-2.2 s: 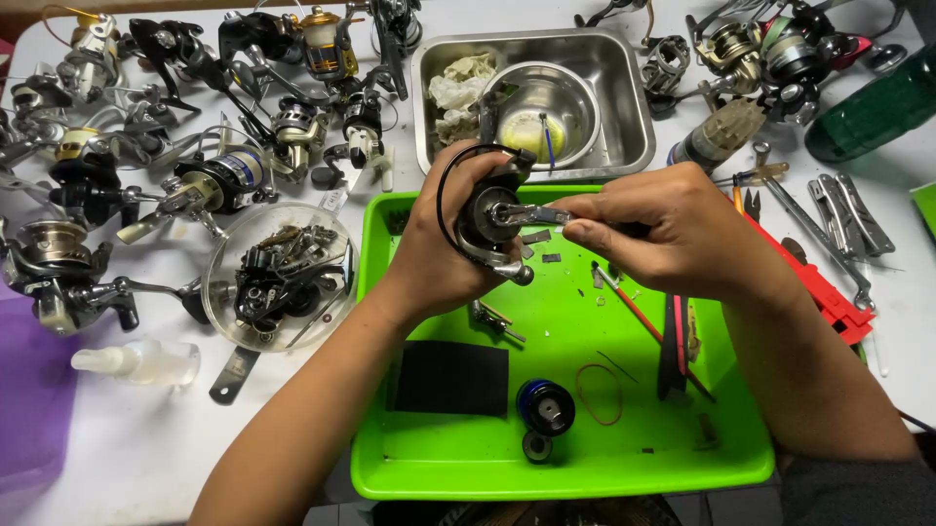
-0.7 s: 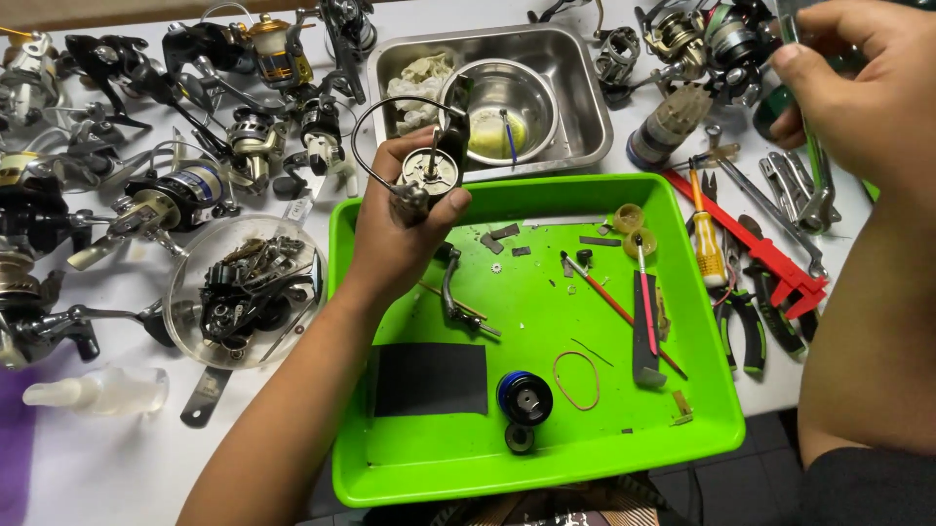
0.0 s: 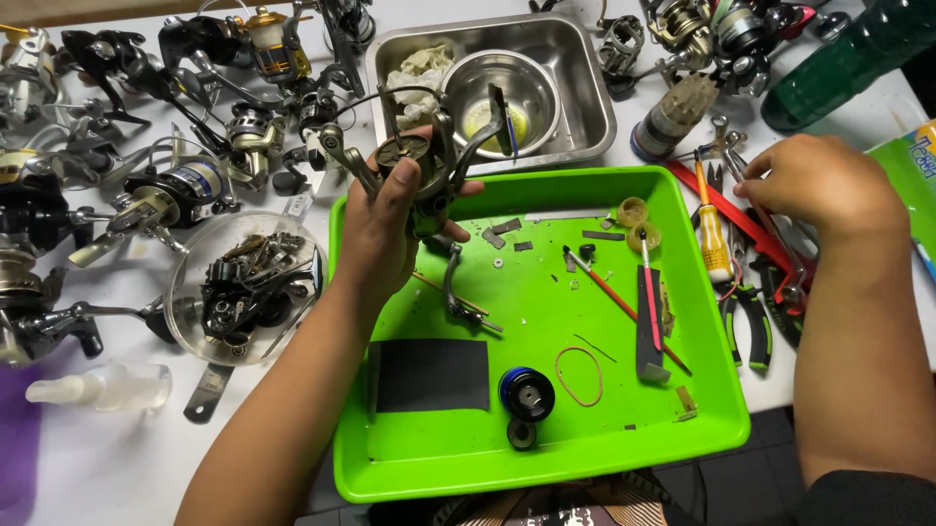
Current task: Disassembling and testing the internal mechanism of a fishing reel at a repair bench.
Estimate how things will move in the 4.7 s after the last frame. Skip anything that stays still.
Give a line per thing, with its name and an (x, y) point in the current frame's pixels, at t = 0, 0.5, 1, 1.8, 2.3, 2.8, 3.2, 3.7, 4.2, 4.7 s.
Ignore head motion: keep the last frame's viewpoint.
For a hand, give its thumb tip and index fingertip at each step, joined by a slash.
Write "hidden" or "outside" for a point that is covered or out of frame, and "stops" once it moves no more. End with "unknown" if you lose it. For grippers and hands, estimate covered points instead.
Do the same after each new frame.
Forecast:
fishing reel body with shaft: (427, 205) (443, 230) (457, 202) (460, 214) (464, 222) (471, 194) (424, 189) (420, 187) (407, 183) (406, 193)
reel rotor with bail wire: (408, 161) (421, 182) (441, 157) (450, 161) (445, 163) (456, 140) (395, 148) (384, 149) (372, 146) (404, 161)
chrome offset ring wrench: (760, 216) (719, 219) (719, 219) (719, 219) (719, 219) (719, 219) (721, 223) (723, 226) (766, 190) (833, 80)
small rotor nut: (404, 152) hidden hidden hidden hidden hidden hidden (379, 141) (367, 139) (406, 162)
left hand: (412, 165)/(434, 135) (411, 183)/(456, 152) (427, 164)/(431, 125) (408, 167)/(434, 134) (415, 158)/(441, 133) (398, 159)/(437, 120) (421, 159)/(405, 121) (414, 157)/(392, 112) (406, 156)/(388, 121) (448, 179)/(419, 131)
right hand: (745, 194)/(745, 189) (495, 146)/(487, 143) (528, 111)/(519, 129) (535, 116)/(527, 129) (528, 119)/(515, 129) (552, 102)/(539, 112) (552, 157)/(541, 137) (716, 183)/(715, 198) (762, 158)/(755, 171) (835, 24)/(817, 64)

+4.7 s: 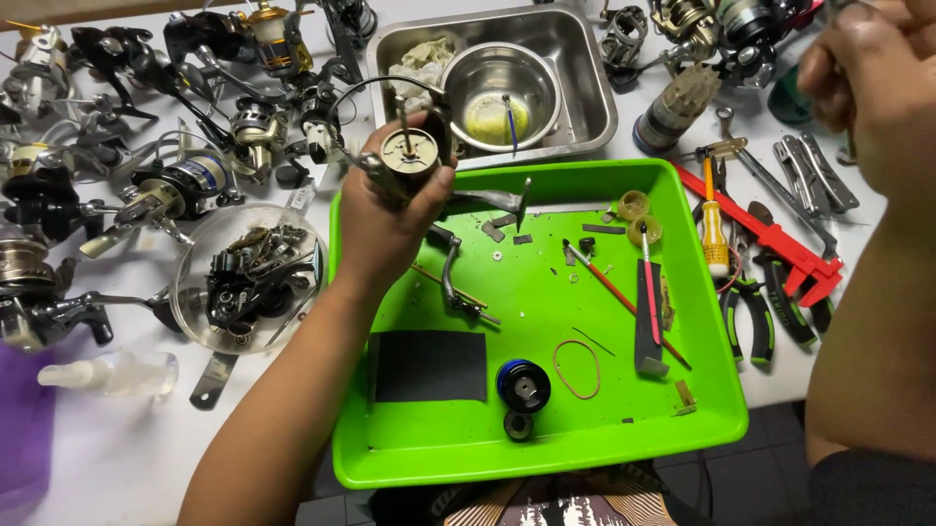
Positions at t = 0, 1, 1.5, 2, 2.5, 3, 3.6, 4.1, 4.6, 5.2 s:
fishing reel body with shaft: (409, 187) (421, 185) (422, 196) (400, 190) (381, 189) (421, 197) (417, 203) (404, 183) (424, 174) (419, 184)
reel rotor with bail wire: (408, 155) (431, 167) (431, 178) (410, 168) (382, 167) (433, 181) (431, 191) (421, 174) (459, 153) (416, 91)
chrome offset ring wrench: (845, 73) (533, 171) (528, 182) (508, 202) (467, 262) (541, 185) (536, 199) (521, 193) (573, 154) (570, 72)
small rotor nut: (409, 156) (437, 167) (437, 178) (417, 169) (391, 168) (442, 182) (438, 192) (430, 175) (468, 153) hidden
left hand: (451, 173)/(423, 126) (460, 186)/(427, 124) (463, 191)/(431, 126) (435, 184)/(395, 122) (416, 154)/(363, 119) (454, 194)/(436, 141) (459, 194)/(435, 146) (452, 177)/(415, 130) (488, 177)/(480, 110) (408, 79)/(384, 63)
right hand: (848, 15)/(829, 57) (509, 186)/(491, 153) (505, 198)/(487, 169) (484, 204)/(461, 163) (464, 247)/(426, 196) (518, 188)/(510, 197) (494, 202)/(490, 202) (494, 197)/(488, 215) (526, 156)/(548, 175) (590, 72)/(545, 100)

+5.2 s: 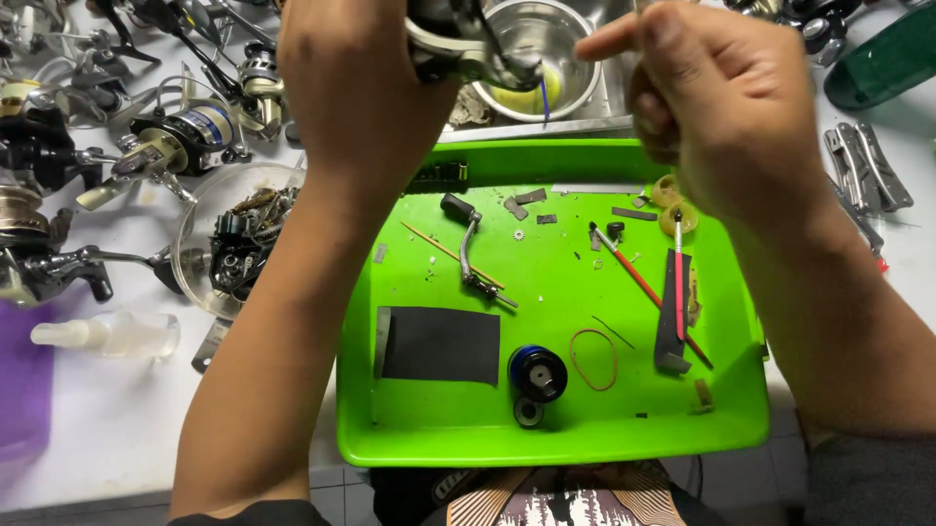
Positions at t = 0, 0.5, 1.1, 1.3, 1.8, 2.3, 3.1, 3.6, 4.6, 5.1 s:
fishing reel body with shaft: (443, 146) (437, 155) (446, 172) (454, 192) (453, 195) (458, 197) (456, 191) (459, 196) (480, 181) (476, 192)
reel rotor with bail wire: (446, 37) (432, 98) (474, 148) (498, 173) (494, 179) (503, 177) (502, 170) (503, 176) (531, 152) (521, 171)
chrome offset ring wrench: (643, 15) (776, 181) (802, 189) (813, 192) stops
left hand: (437, 22)/outside (487, 124)/(440, 85) (501, 190)/(482, 139) (511, 220)/(498, 126) (512, 228)/(490, 149) (511, 213)/(495, 127) (512, 209)/(488, 119) (511, 211)/(493, 127) (536, 198)/(517, 99) (529, 204)/(511, 121)
right hand: (658, 20)/(595, 55) (774, 157)/(767, 132) (745, 160)/(745, 138) (624, 155)/(627, 117) (526, 177)/(540, 163) (524, 158)/(539, 169) (537, 169)/(531, 147) (526, 189)/(533, 163) (552, 148)/(557, 137) (541, 164)/(547, 150)

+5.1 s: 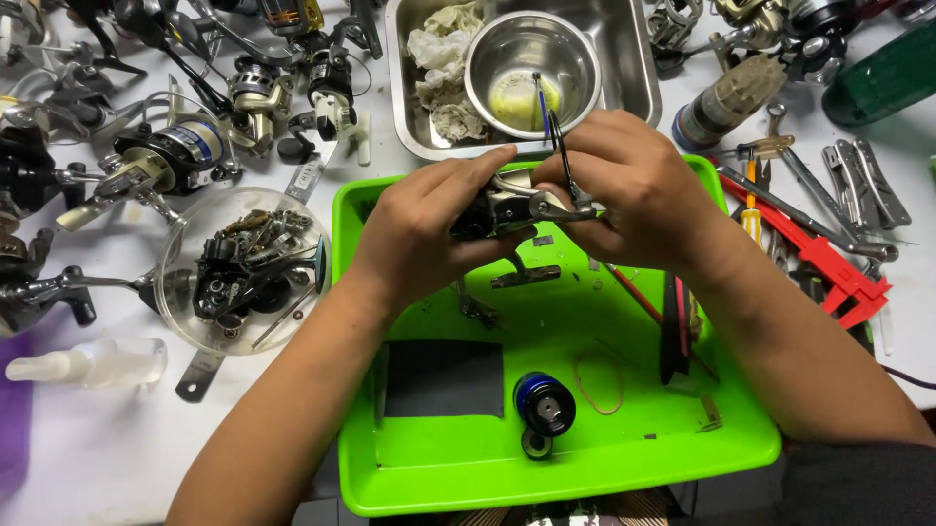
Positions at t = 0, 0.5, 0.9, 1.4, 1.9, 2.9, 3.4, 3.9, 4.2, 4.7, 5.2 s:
fishing reel body with shaft: (472, 219) (463, 217) (472, 222) (443, 196) (432, 199) (450, 204) (467, 237) (484, 261) (486, 258) (484, 258) (466, 231)
reel rotor with bail wire: (519, 199) (515, 193) (517, 205) (483, 177) (477, 174) (592, 124) (606, 129) (546, 170) (537, 175) (533, 176) (562, 139)
small rotor nut: hidden hidden hidden (596, 146) (532, 282) stops
left hand: (527, 231)/(509, 150) (524, 238)/(506, 153) (527, 250)/(511, 176) (501, 212)/(472, 149) (497, 211)/(470, 153) (512, 239)/(478, 150) (522, 273)/(503, 182) (540, 277)/(530, 171) (540, 279)/(528, 182) (537, 273)/(527, 184) (517, 279)/(493, 153)
right hand: (540, 192)/(545, 177) (534, 205)/(543, 177) (543, 207)/(552, 186) (593, 164)/(589, 156) (546, 190)/(565, 151) (631, 147)/(595, 100) (649, 125)/(560, 113) (585, 171)/(531, 159) (575, 179)/(525, 160) (573, 180)/(527, 158) (602, 144)/(543, 118)

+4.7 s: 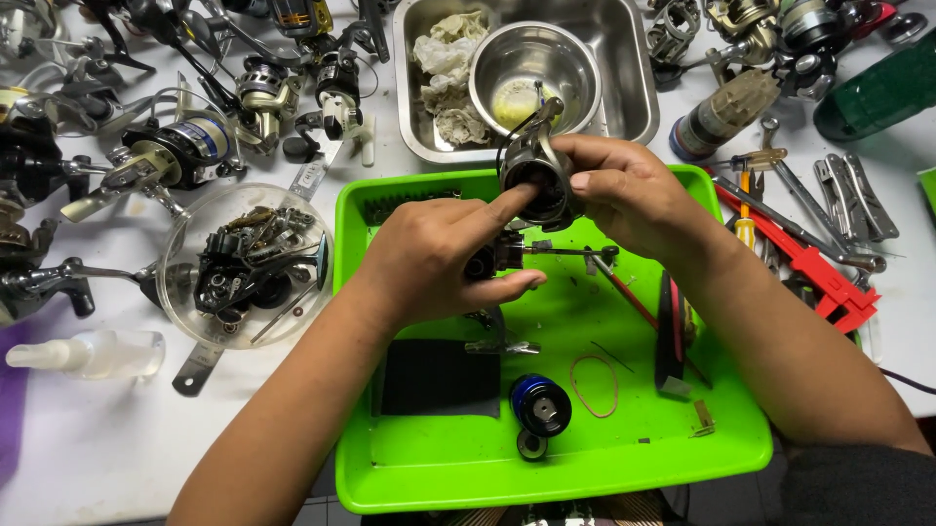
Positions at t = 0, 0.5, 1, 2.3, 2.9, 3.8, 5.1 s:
fishing reel body with shaft: (487, 257) (471, 230) (467, 219) (444, 212) (419, 191) (431, 206) (449, 229)
reel rotor with bail wire: (537, 180) (565, 144) (571, 141) (585, 119) (581, 118) (552, 139) (514, 198)
left hand: (538, 274)/(531, 186) (519, 278)/(500, 155) (509, 266)/(480, 159) (479, 237)/(460, 184) (448, 208)/(425, 157) (470, 223)/(440, 169) (489, 249)/(469, 191)
right hand: (575, 184)/(531, 162) (604, 150)/(547, 124) (610, 147)/(554, 131) (626, 133)/(587, 102) (613, 142)/(591, 87) (585, 160)/(561, 116) (521, 239)/(516, 183)

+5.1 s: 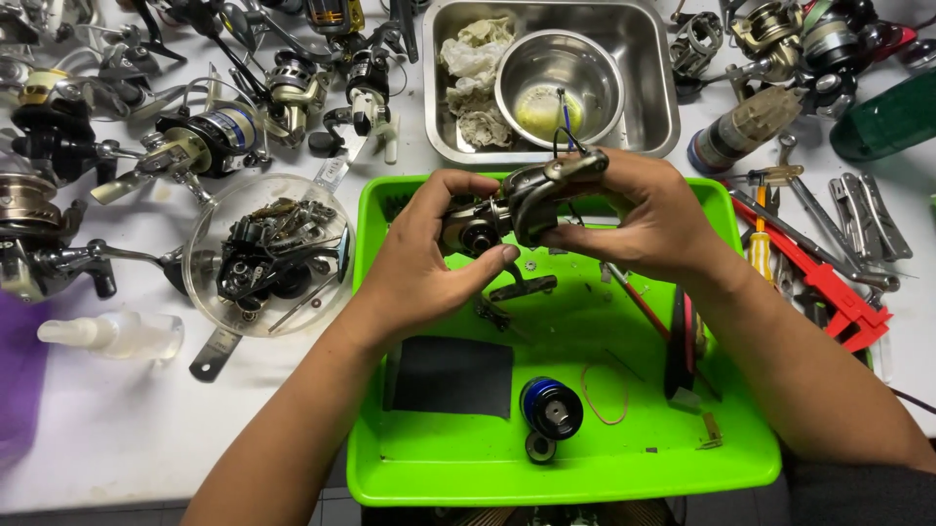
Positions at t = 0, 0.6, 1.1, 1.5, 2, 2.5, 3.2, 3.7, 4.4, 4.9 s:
fishing reel body with shaft: (474, 229) (475, 222) (474, 220) (478, 225) (480, 231) (433, 214) (427, 215) (444, 225) (460, 239) (460, 239)
reel rotor with bail wire: (538, 202) (532, 201) (536, 198) (540, 203) (530, 223) (480, 195) (472, 194) (489, 206) (513, 216) (513, 216)
small rotor nut: (546, 288) (546, 288) (546, 288) (546, 288) (546, 288) (546, 288) (563, 236) (581, 184) hidden hidden
left hand: (512, 250)/(495, 193) (509, 244)/(492, 185) (499, 241)/(489, 185) (504, 249)/(494, 197) (511, 266)/(510, 179) (475, 223)/(460, 172) (468, 222)/(452, 169) (483, 246)/(469, 182) (494, 263)/(492, 195) (495, 263)/(492, 195)
right hand: (543, 243)/(541, 187) (550, 237)/(557, 180) (559, 236)/(559, 174) (565, 232)/(553, 178) (555, 219)/(528, 190) (615, 150)/(617, 144) (568, 285)/(573, 276) (581, 198)/(584, 177) (528, 233)/(533, 209) (530, 233)/(544, 218)

